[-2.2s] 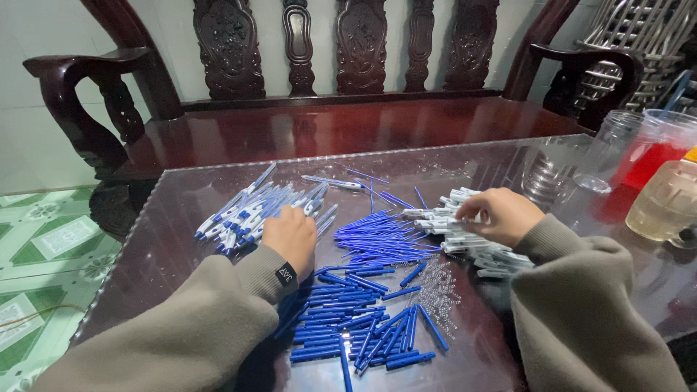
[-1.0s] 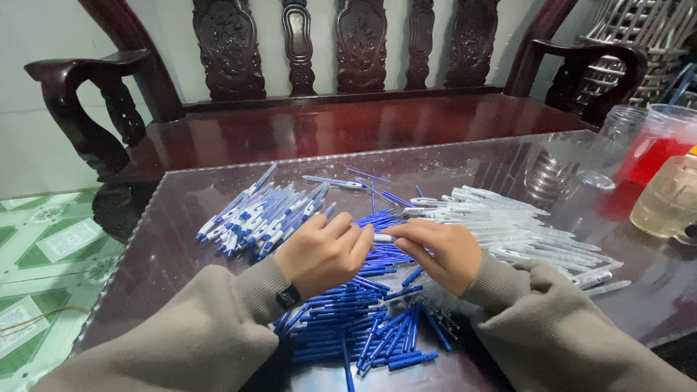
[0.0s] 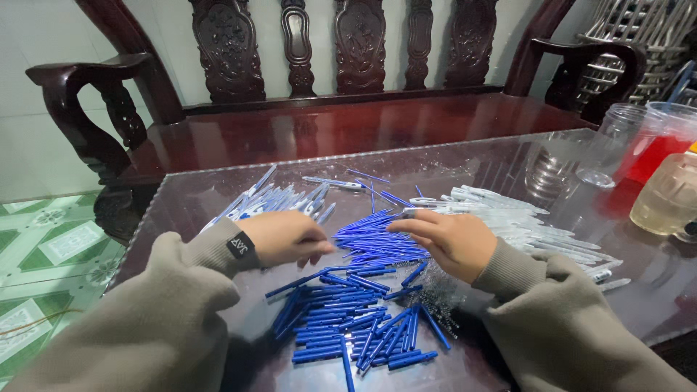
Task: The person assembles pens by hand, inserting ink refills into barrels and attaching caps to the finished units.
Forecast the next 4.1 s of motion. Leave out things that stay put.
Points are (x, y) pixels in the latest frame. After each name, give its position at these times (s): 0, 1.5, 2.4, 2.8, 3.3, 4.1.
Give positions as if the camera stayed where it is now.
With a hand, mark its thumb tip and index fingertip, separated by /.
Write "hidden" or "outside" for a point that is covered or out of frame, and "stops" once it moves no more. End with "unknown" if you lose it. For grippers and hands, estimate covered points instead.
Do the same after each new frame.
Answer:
white and blue pen with clear barrel: hidden hidden (385, 249) (389, 249) (413, 211) hidden
left hand: (333, 249)/(312, 266) (307, 235)/(304, 226) (380, 255)/(383, 248) (375, 245)/(367, 252) (329, 263)/(318, 274) (340, 227)/(336, 226)
right hand: (417, 233)/(390, 226) (462, 240)/(445, 238) (396, 263)/(370, 231) (397, 256)/(382, 241) (423, 223)/(402, 218) (446, 252)/(435, 249)

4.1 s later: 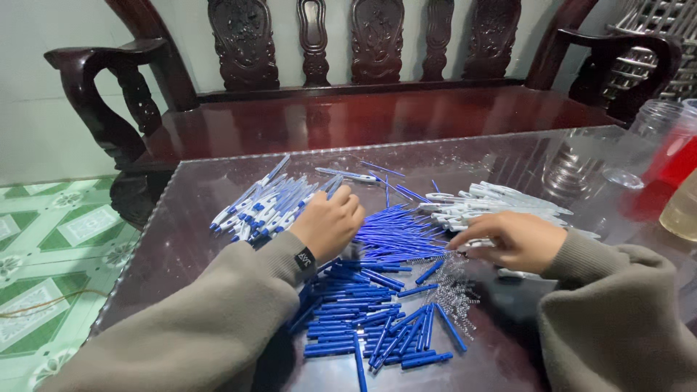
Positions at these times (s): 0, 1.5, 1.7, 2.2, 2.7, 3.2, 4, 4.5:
white and blue pen with clear barrel: hidden hidden hidden hidden (362, 280) (362, 271) (380, 273) (474, 242)
left hand: (354, 220)/(350, 218) (317, 227)/(314, 221) (317, 219)/(324, 213) (363, 266)/(347, 272) (350, 279)/(335, 286) (361, 277)/(351, 306) (372, 282)/(351, 284) (366, 225)/(349, 220)
right hand: (464, 249)/(452, 245) (498, 248)/(502, 220) (482, 223)/(484, 187) (352, 287)/(332, 218) (376, 287)/(359, 272) (386, 280)/(362, 264) (401, 277)/(375, 272) (472, 258)/(450, 248)

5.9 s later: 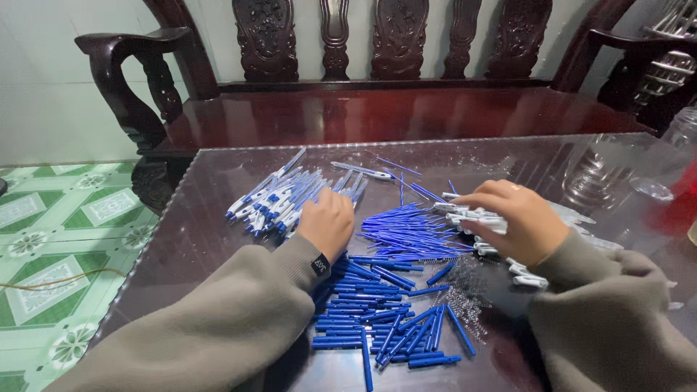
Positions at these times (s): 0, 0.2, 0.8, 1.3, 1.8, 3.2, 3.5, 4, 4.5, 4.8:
white and blue pen with clear barrel: hidden (395, 208) (410, 252) (444, 207) (428, 253) hidden hidden hidden hidden hidden
left hand: (343, 212)/(339, 215) (376, 218)/(372, 217) (405, 256)/(396, 251) (356, 261)/(337, 278) (406, 266)/(392, 255) (336, 223)/(326, 211) (332, 220)/(324, 211) (325, 218)/(327, 217) (327, 220)/(330, 223) (322, 200)/(325, 205)
right hand: (462, 222)/(455, 202) (429, 245)/(426, 194) (426, 261)/(405, 243) (453, 230)/(428, 220) (436, 251)/(413, 246) (480, 244)/(480, 258) (470, 246)/(470, 261) (500, 285)/(508, 298) (508, 265)/(512, 281) (531, 226)/(514, 222)

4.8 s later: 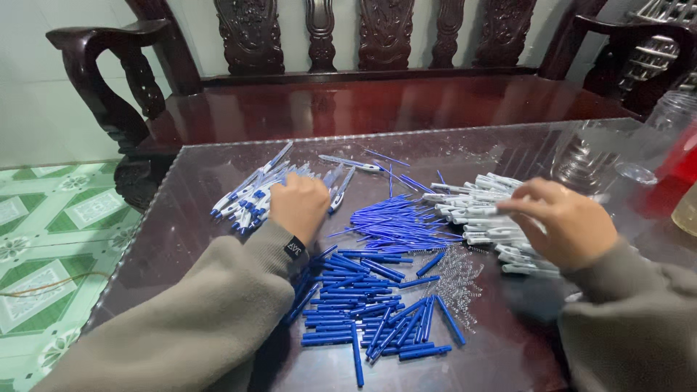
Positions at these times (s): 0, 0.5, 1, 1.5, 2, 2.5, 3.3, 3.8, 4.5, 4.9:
white and blue pen with clear barrel: hidden (367, 185) (339, 260) (335, 260) (407, 244) (463, 232) (469, 194) (459, 187) hidden hidden
white and blue pen with clear barrel: hidden hidden hidden hidden hidden hidden hidden hidden (381, 205) (374, 225)
left hand: (307, 195)/(310, 200) (329, 196)/(349, 173) (325, 275)/(308, 260) (336, 268)/(319, 269) (341, 279)/(308, 266) (335, 223)/(336, 229) (336, 214)/(323, 205) (336, 210)/(323, 192) (355, 209)/(351, 207) (342, 220)/(340, 220)
right hand: (515, 213)/(498, 210) (486, 214)/(484, 174) (357, 264)/(329, 238) (355, 268)/(330, 252) (402, 235)/(380, 234) (452, 237)/(440, 242) (460, 201)/(458, 194) (446, 196)/(447, 182) (398, 217)/(381, 189) (390, 231)/(384, 227)

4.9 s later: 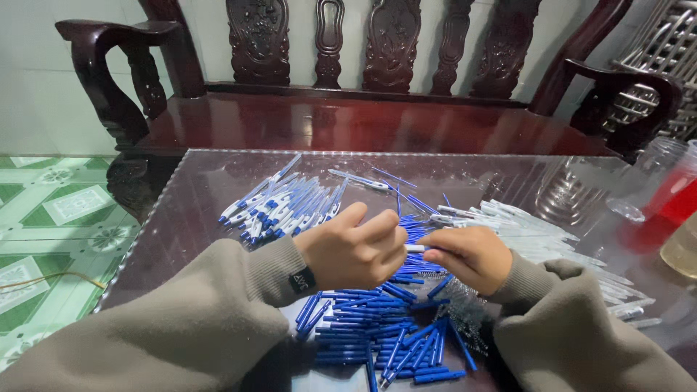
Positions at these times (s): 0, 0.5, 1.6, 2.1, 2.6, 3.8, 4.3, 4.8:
white and blue pen with clear barrel: (414, 248) (414, 245) (446, 220) (445, 220) (487, 263) hidden hidden hidden
white and blue pen with clear barrel: hidden hidden hidden hidden hidden (372, 251) (396, 249) (420, 246)
left hand: (389, 241)/(384, 242) (391, 247)/(386, 247) (402, 272)/(389, 257) (384, 237)/(380, 238) (377, 233)/(355, 226) (422, 255)/(416, 242) (408, 249)/(416, 234) (400, 249)/(383, 245)
right hand: (425, 255)/(417, 250) (416, 256)/(406, 240) (431, 255)/(419, 247) (451, 245)/(436, 238) (482, 275)/(463, 266) (462, 238)/(448, 216) (429, 259)/(418, 218) (427, 253)/(422, 242)

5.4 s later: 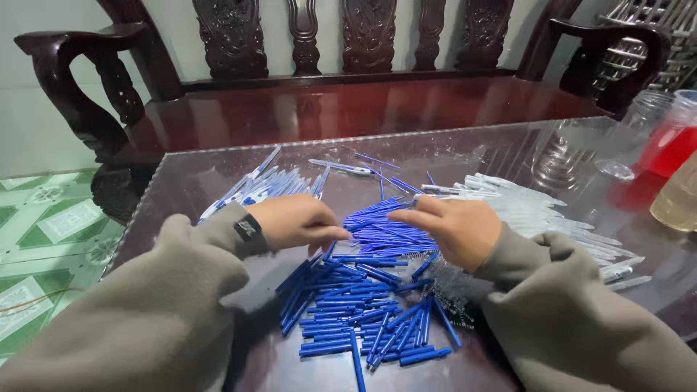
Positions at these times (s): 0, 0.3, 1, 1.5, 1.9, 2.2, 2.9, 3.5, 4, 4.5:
white and blue pen with clear barrel: (343, 168) (343, 168) (343, 168) (343, 168) (359, 171) (361, 181) (377, 248) (344, 255) (357, 259) (372, 256)
white and blue pen with clear barrel: (418, 201) (420, 199) (464, 239) (496, 199) (499, 198) hidden hidden hidden hidden hidden
left hand: (351, 234)/(325, 252) (338, 267)/(309, 266) (360, 230)/(342, 214) (335, 150)/(340, 153) (354, 167)/(354, 169) (358, 161)/(361, 166) (344, 272)/(361, 243) (349, 265)/(324, 267) (352, 267)/(324, 275) (342, 259)/(334, 285)
right hand: (427, 220)/(397, 215) (424, 216)/(403, 210) (465, 241)/(446, 231) (480, 207)/(478, 200) (491, 216)/(483, 197) (487, 215)/(477, 175) (371, 272)/(341, 235) (374, 257)/(345, 248) (386, 258)/(360, 254) (389, 257)/(365, 249)

